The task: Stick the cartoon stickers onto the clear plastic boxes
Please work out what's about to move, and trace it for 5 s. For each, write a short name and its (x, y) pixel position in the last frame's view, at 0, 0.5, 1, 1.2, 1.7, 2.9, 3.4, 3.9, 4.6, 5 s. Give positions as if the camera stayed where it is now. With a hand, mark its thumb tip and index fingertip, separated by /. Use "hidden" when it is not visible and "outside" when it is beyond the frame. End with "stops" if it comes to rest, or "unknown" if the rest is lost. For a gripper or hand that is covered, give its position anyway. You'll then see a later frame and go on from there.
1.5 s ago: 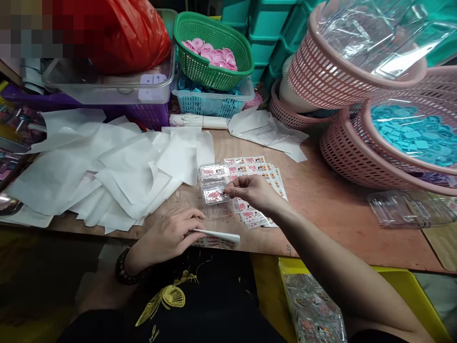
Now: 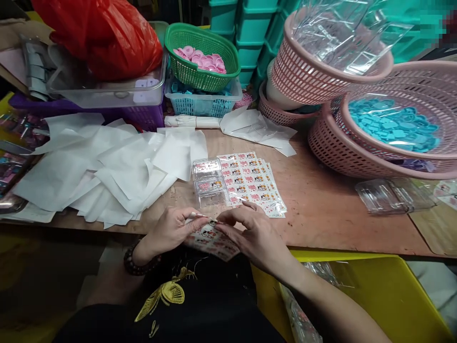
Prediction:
cartoon sticker sheet: (211, 239) (212, 243) (216, 233) (214, 232) (216, 232) (225, 226) outside outside (248, 263) (249, 262)
first batch of clear plastic boxes: (209, 183) (209, 183) (209, 183) (209, 183) (209, 183) (217, 176) (346, 267) hidden hidden hidden
second batch of clear plastic boxes: (386, 196) (386, 196) (386, 196) (386, 196) (386, 196) (386, 196) (386, 196) (386, 196) (402, 198) (249, 192)
left hand: (208, 220)/(206, 224) (215, 232)/(209, 236) (207, 232)/(208, 233) (203, 230)/(205, 231) (206, 228)/(207, 231) (214, 203)/(210, 178) (335, 318)/(332, 304) outside (240, 240)/(234, 240) (237, 248)/(233, 244)
right hand: (216, 227)/(218, 225) (227, 257)/(219, 263) (220, 194)/(226, 197) (218, 194)/(223, 197) (217, 195)/(219, 196) unknown

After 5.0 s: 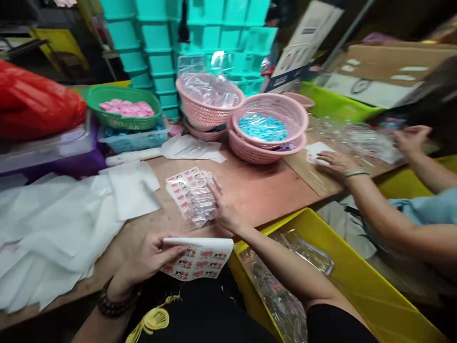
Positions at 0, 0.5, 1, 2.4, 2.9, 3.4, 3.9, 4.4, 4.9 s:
cartoon sticker sheet: (198, 258) (164, 245) (169, 253) (172, 224) (173, 226) (170, 235) (134, 273) (163, 255) (177, 256)
second batch of clear plastic boxes: (201, 201) (174, 204) (173, 203) (173, 203) (173, 203) (170, 204) (173, 209) (168, 210) (168, 210)
left hand: (183, 250)/(184, 249) (146, 234)/(154, 233) (167, 247)/(163, 233) (156, 222)/(157, 227) (160, 220)/(159, 226) (160, 225)/(158, 232) (121, 261)/(122, 267) (158, 253)/(159, 239) (168, 242)/(172, 240)
right hand: (217, 206)/(207, 182) (183, 210)/(178, 198) (179, 235)/(185, 238) (162, 188)/(167, 188) (163, 191)/(165, 190) (173, 206)/(184, 207) (172, 226)/(159, 218) (168, 250)/(175, 245) (171, 236)/(176, 240)

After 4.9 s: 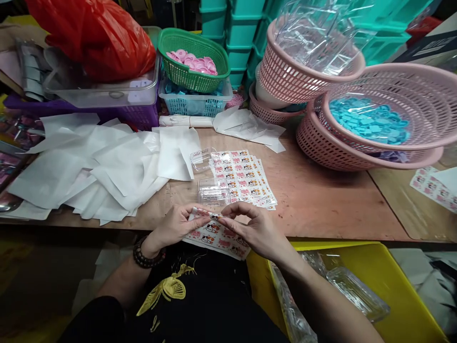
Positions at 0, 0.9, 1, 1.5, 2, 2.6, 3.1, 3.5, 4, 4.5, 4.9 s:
cartoon sticker sheet: (218, 235) (201, 224) (215, 224) (215, 214) (217, 213) (214, 217) (207, 232) (213, 234) (213, 248) (209, 248) (200, 238)
cartoon sticker: hidden hidden (220, 189) (212, 182) (212, 180) (215, 183) stops
left hand: (210, 218)/(212, 217) (206, 219)/(198, 231) (204, 219)/(201, 229) (203, 214)/(205, 215) (204, 212)/(207, 213) (205, 212)/(205, 217) (207, 224)/(208, 211) (200, 223)/(205, 207) (215, 229)/(209, 231) (209, 235)/(206, 235) (198, 222)/(196, 226)
right hand: (218, 216)/(220, 221) (212, 229)/(203, 232) (228, 193)/(223, 193) (215, 178)/(224, 178) (211, 178)/(221, 178) (225, 176)/(231, 173) (217, 225)/(217, 224) (230, 226)/(231, 231) (230, 226)/(233, 228) (235, 227)/(224, 228) (239, 222)/(230, 219)

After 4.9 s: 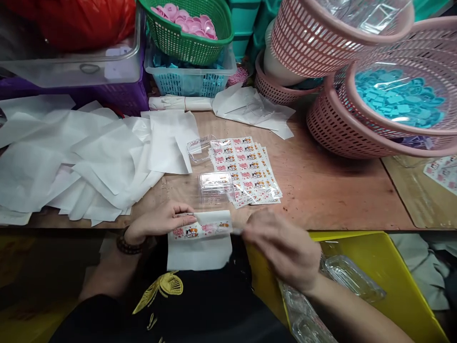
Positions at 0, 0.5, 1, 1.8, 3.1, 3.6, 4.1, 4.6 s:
cartoon sticker sheet: (201, 238) (210, 237) (210, 234) (200, 235) (222, 229) (240, 241) (260, 250) (232, 237)
second batch of clear plastic boxes: (214, 185) (214, 185) (214, 185) (223, 166) outside outside hidden hidden
cartoon sticker: (237, 230) (213, 196) (214, 196) hidden hidden hidden hidden hidden
left hand: (198, 222)/(196, 225) (195, 225)/(202, 226) (198, 223)/(200, 229) (185, 219)/(191, 221) (224, 220)/(216, 208) (243, 238)/(230, 215) (262, 239)/(249, 240) (236, 224)/(234, 210)
right hand: (247, 229)/(237, 227) (218, 190)/(223, 194) (216, 189)/(221, 194) (240, 164)/(231, 154) outside outside (451, 328)/(454, 326) (244, 226)/(243, 222)

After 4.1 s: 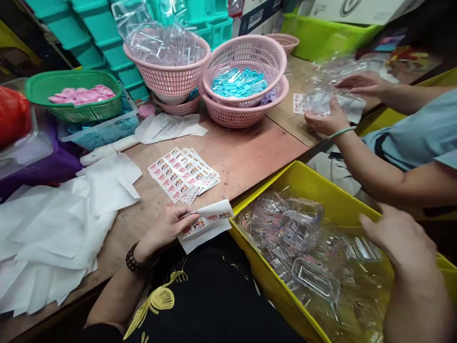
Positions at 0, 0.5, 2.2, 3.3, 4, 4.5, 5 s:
cartoon sticker sheet: (206, 224) (183, 227) hidden (139, 266) (138, 266) (142, 269) (168, 237)
left hand: (200, 214)/(198, 222) (178, 215)/(179, 206) unknown
right hand: (343, 199)/(348, 196) (188, 213)/(189, 210) (159, 206)/(144, 198) (141, 199)/(161, 197) (148, 197)/(161, 197) (154, 203)/(164, 180) (295, 199)/(318, 194)

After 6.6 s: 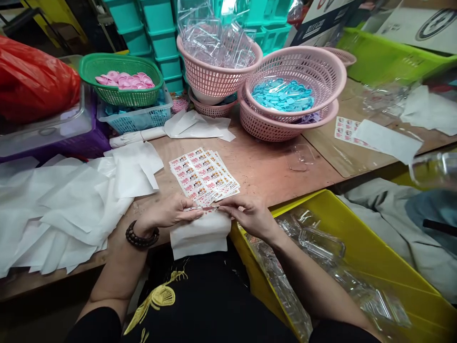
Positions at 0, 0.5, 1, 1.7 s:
cartoon sticker sheet: (201, 232) (196, 246) (154, 240) hidden
clear plastic box: (301, 157) (312, 165) (228, 186) (192, 195)
left hand: (204, 214)/(189, 224) (179, 213)/(179, 216) (195, 203)/(202, 180) unknown
right hand: (221, 207)/(217, 208) (291, 162)/(309, 150) (241, 197)/(255, 159) (192, 196)/(201, 203)

